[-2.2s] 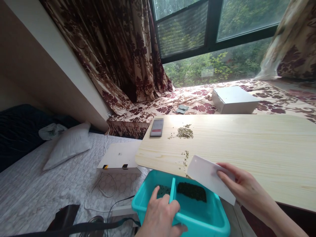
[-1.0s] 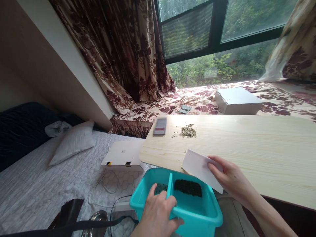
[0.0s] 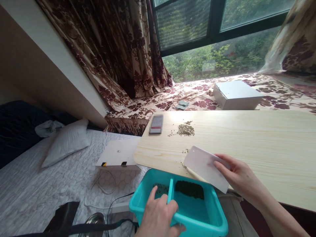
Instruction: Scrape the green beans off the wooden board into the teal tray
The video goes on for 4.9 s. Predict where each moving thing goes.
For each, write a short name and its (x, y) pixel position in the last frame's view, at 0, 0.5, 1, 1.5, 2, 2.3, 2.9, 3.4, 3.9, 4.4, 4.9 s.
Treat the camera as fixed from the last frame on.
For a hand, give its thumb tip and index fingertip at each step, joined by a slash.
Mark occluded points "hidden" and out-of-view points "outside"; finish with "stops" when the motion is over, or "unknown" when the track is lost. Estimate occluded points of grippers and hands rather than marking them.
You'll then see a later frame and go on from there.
white plastic scraper: (207, 167) (209, 169) (212, 169) (207, 170) (209, 172) (202, 172) (211, 170) (213, 167) (206, 165) (201, 166) (205, 166)
left hand: (182, 231)/(174, 215) (182, 230)/(174, 216) (183, 231)/(174, 216) (183, 232)/(175, 214) (182, 230)/(174, 214) (181, 230)/(173, 214) (177, 228)/(169, 214) (177, 229)/(171, 215) (177, 226)/(172, 212) stops
right hand: (214, 161)/(209, 160) (214, 161)/(210, 160) (218, 163)/(214, 161) (214, 163)/(210, 161) (215, 165)/(210, 163) (208, 165)/(203, 163) (216, 166)/(212, 162) (221, 165)/(216, 160) (213, 158)/(208, 155) (207, 160)/(203, 158) (213, 161)/(210, 158)

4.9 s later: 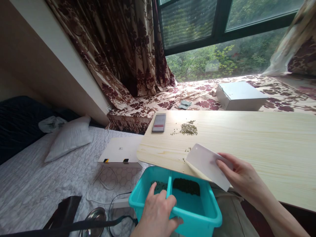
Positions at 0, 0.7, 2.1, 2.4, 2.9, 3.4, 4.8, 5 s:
teal two-compartment tray: (175, 198) (175, 198) (165, 191) (166, 193) (172, 198) (187, 204) (220, 211) (220, 211)
white plastic scraper: (209, 165) (204, 162) (189, 164) (200, 170) (220, 168) (229, 166) (233, 162) (219, 169)
small cluster of green beans: (187, 153) (181, 161) (189, 149) (190, 153) stops
left hand: (178, 221)/(173, 209) (177, 220)/(172, 208) (169, 211)/(163, 199) (169, 211)/(164, 201) (176, 220)/(170, 208) (191, 233)/(184, 215) outside/(215, 236) outside/(214, 231)
right hand: (217, 160)/(213, 157) (211, 156)/(207, 154) (195, 158)/(190, 155) (207, 164)/(202, 161) (226, 165)/(221, 160) (239, 162)/(230, 157) (245, 157)/(239, 155) (229, 163)/(222, 160)

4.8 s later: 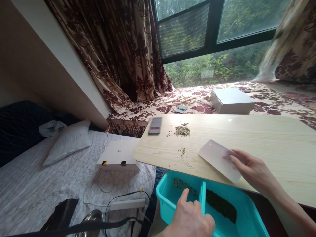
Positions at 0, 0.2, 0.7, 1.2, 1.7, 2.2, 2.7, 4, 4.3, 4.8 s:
teal two-compartment tray: (210, 206) (209, 205) (206, 204) (201, 203) (199, 204) (193, 203) (192, 203) (170, 199) stops
white plastic scraper: (220, 159) (207, 165) (204, 160) (190, 152) (192, 158) (187, 155) (189, 166) (200, 151) (198, 154) (198, 154)
small cluster of green beans: (183, 153) (183, 153) (182, 152) (174, 159) (174, 166) (178, 157) (181, 149) (183, 153) (181, 157) (180, 159)
left hand: outside/(204, 229) (211, 236)/(203, 225) (204, 236)/(200, 222) outside/(196, 217) outside/(195, 215) outside/(186, 218) (197, 236)/(185, 214) (167, 230)/(160, 214) (168, 226)/(162, 211) (169, 226)/(163, 211)
right hand: (229, 154)/(226, 153) (215, 159)/(210, 158) (211, 155)/(207, 153) (196, 149)/(193, 146) (197, 153)/(194, 152) (192, 150)/(190, 149) (194, 157)/(191, 157) (206, 144)/(202, 144) (203, 148)/(200, 148) (203, 148)/(200, 148)

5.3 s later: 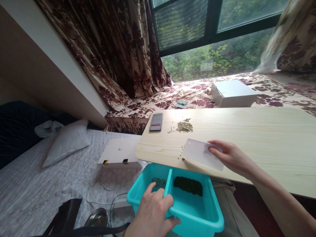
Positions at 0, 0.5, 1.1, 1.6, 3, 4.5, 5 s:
white plastic scraper: (203, 153) (201, 157) (197, 154) (197, 158) (210, 155) (208, 159) (208, 160)
small cluster of green beans: (182, 157) (181, 163) (179, 162) (179, 164) (185, 151) (184, 154) (184, 155)
left hand: (175, 223)/(168, 210) (172, 221)/(166, 209) (169, 219)/(164, 208) (168, 217)/(164, 207) (176, 226)/(171, 212) (175, 222)/(170, 210) (175, 220)/(171, 209)
right hand: (209, 147)/(205, 147) (205, 149)/(201, 149) (202, 148)/(198, 147) (202, 152)/(198, 151) (216, 149)/(211, 148) (212, 151)/(209, 152) (213, 152)/(210, 152)

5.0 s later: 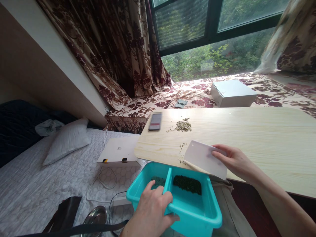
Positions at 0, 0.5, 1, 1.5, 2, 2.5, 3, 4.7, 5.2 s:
teal two-compartment tray: (175, 194) (175, 195) (174, 194) (173, 194) (173, 194) (173, 194) (172, 193) (186, 198) (186, 190)
white plastic scraper: (205, 159) (202, 158) (201, 159) (205, 160) (207, 163) (205, 163) (199, 158) hidden hidden
small cluster of green beans: (182, 153) (182, 153) (182, 154) (181, 154) (182, 154) (181, 154) (180, 156) (182, 147) (182, 147)
left hand: (172, 217)/(168, 207) (172, 218)/(168, 207) (172, 218)/(167, 207) (172, 218)/(167, 206) (174, 219)/(168, 206) (173, 218)/(167, 205) (172, 218)/(167, 206) (190, 231)/(183, 216) (187, 220)/(184, 210)
right hand: (210, 151)/(208, 151) (206, 150)/(204, 152) (205, 150)/(203, 151) (209, 153)/(207, 153) (210, 155)/(208, 155) (209, 155)/(205, 155) (204, 151)/(201, 150) unknown

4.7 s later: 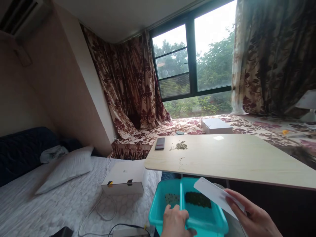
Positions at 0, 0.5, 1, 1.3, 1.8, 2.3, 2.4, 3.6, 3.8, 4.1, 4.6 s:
teal two-compartment tray: (188, 205) (188, 200) (184, 202) (185, 204) (185, 206) (183, 205) (183, 205) (178, 204) (179, 203) (178, 202) (178, 205)
white plastic scraper: hidden hidden (211, 203) (210, 205) (210, 206) (210, 200) (210, 192) (196, 167) (198, 161) (194, 158) (191, 158)
left hand: (194, 236)/(187, 225) (191, 231)/(187, 221) (190, 229)/(185, 221) (191, 234)/(185, 225) (194, 236)/(186, 228) (191, 231)/(185, 224) (190, 230)/(184, 224) (170, 218)/(173, 220) (175, 216)/(172, 217) (177, 215)/(170, 217) (185, 227)/(171, 218)

